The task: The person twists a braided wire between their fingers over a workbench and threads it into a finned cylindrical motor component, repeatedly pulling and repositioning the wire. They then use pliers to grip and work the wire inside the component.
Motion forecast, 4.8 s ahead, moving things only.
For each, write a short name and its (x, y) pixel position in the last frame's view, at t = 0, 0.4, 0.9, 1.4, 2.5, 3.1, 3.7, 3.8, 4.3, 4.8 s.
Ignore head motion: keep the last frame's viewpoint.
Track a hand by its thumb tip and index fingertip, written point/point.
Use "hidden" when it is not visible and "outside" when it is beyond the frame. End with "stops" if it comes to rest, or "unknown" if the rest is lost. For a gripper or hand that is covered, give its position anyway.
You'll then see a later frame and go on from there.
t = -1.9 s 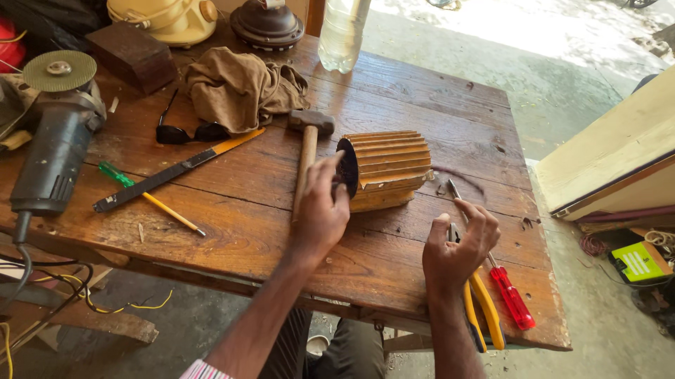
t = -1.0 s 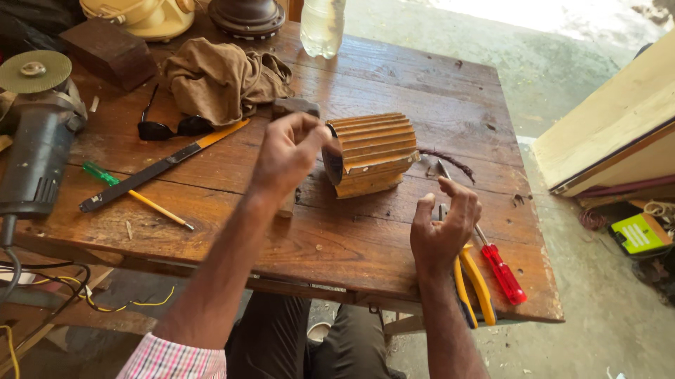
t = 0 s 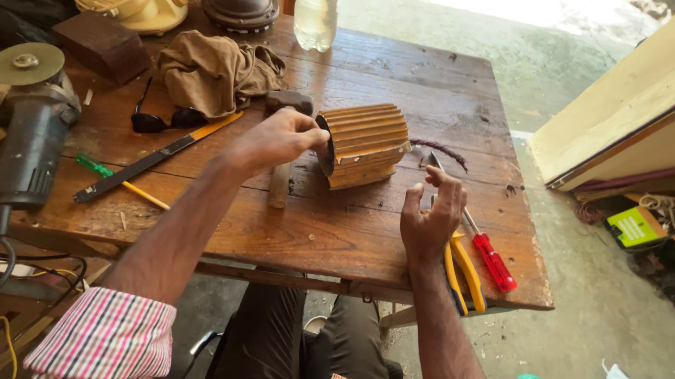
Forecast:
finned cylindrical motor housing: (363, 145) (363, 145) (363, 145) (363, 145) (358, 143) (359, 143) (353, 132) (349, 139) (337, 151) (331, 148)
left hand: (327, 136)/(327, 147) (331, 120)/(324, 117) (306, 150)/(311, 158) (280, 77)/(274, 67) (375, 129)/(356, 157) (373, 149)/(362, 118) (359, 162)/(361, 125) (349, 161)/(357, 127) (326, 155)/(313, 144) (322, 149)/(307, 133)
right hand: (422, 187)/(430, 169) (421, 187)/(429, 170) (417, 186)/(425, 169) (417, 188)/(425, 170) (424, 192)/(440, 176) (415, 187)/(420, 177) (433, 252)/(438, 238) (437, 255)/(439, 243) (395, 289)/(402, 275) (395, 235)/(405, 217)

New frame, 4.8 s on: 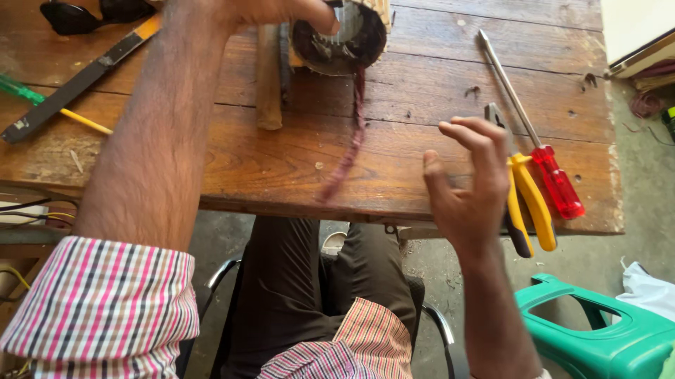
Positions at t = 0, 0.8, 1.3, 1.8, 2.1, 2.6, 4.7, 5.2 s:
finned cylindrical motor housing: (337, 29) (351, 37) (354, 24) (352, 23) (352, 18) (350, 19) hidden (345, 1)
dark red braided wire: (356, 137) (356, 137) (374, 149) (373, 156) (370, 156) (370, 166) (371, 160) (367, 171)
left hand: (324, 30)/(300, 6) outside outside outside outside outside unknown
right hand: (432, 150)/(449, 125) (436, 146)/(453, 124) (375, 84)/(381, 77) (366, 77)/(374, 76) (362, 87)/(368, 77) (361, 90)/(363, 72) (376, 71)/(377, 65) (359, 66)/(363, 73)

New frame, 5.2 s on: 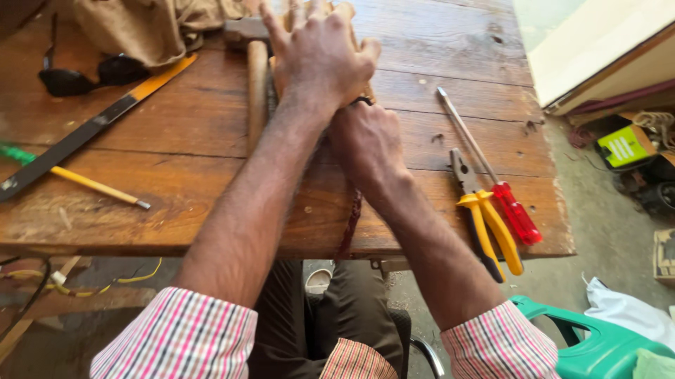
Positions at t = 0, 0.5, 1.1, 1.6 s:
left hand: (365, 41)/(344, 9) (360, 42)/(340, 11) (358, 37)/(338, 8) (361, 41)/(345, 37)
right hand: (340, 121)/(343, 127) (339, 122)/(345, 128) (334, 132)/(339, 145) (334, 138)/(344, 130)

